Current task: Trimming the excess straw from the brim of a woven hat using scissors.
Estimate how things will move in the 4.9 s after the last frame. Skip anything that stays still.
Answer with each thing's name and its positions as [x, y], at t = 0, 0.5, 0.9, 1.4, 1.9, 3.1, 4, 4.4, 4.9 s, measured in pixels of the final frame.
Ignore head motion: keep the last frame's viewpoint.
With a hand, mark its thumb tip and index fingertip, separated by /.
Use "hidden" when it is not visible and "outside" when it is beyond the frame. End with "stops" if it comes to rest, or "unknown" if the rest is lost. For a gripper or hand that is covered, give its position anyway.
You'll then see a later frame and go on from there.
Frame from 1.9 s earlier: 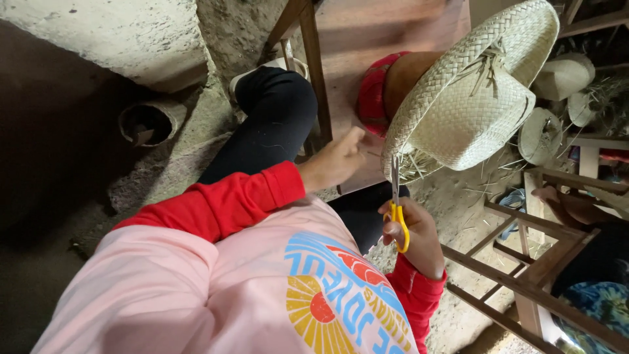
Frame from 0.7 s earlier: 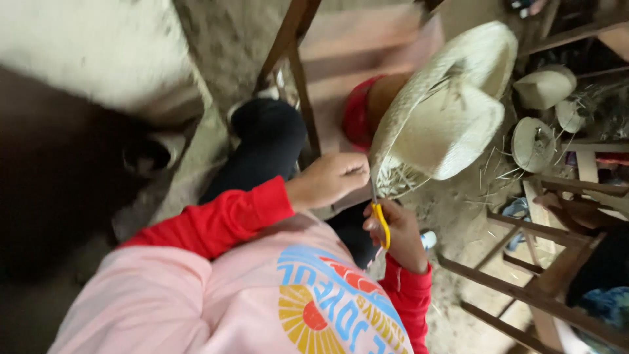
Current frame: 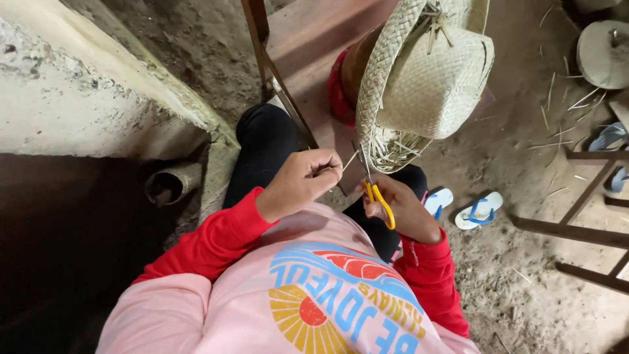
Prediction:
yellow-handled scissors: [374, 189] [366, 179] [365, 181] [388, 218] [422, 226] [508, 67] [503, 29] [511, 22] [530, 17]
left hand: [336, 175]/[334, 184] [329, 169]/[326, 178] [328, 172]/[328, 179] [457, 65]/[466, 41] [459, 51]/outside outside outside outside outside
right hand: [364, 212]/[358, 192] [354, 202]/[351, 186] [350, 199]/[354, 190] [368, 237]/[377, 213] [407, 224]/[423, 217] [485, 87]/[504, 63] [490, 57]/[498, 28] [499, 48]/[498, 29] [511, 41]/[523, 29]

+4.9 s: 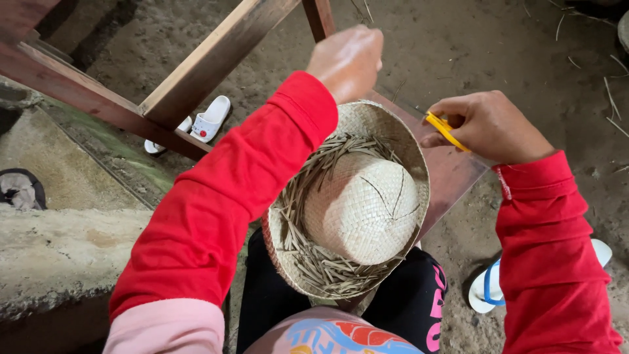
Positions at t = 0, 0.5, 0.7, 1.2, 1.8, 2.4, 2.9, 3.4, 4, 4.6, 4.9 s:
yellow-handled scissors: [432, 120] [409, 120] [408, 118] [405, 117] [400, 117] [392, 125] [396, 120] [390, 117] [377, 105] [361, 107] [414, 112]
woven straw hat: [349, 201] [347, 201] [348, 201] [348, 202] [349, 201] [346, 199] [346, 198] [347, 199] [345, 198] [328, 196] [330, 195]
left hand: [364, 61]/[365, 75] [355, 97]/[329, 87] [334, 88]/[334, 100] [337, 85]/[333, 95] [324, 87]/[333, 99] [323, 85]/[305, 88] [309, 90]/[307, 90] [311, 85]/[314, 96] [289, 87]/[304, 99] [300, 103]/[290, 102] [259, 140]/[261, 135]
right hand: [423, 146]/[433, 130] [412, 150]/[409, 126] [409, 150]/[406, 121] [408, 150]/[408, 129] [402, 146]/[408, 123] [395, 162]/[392, 131] [399, 155]/[405, 134] [404, 129]/[403, 128] [381, 138]/[386, 114] [374, 128]/[391, 113] [414, 155]/[432, 111]

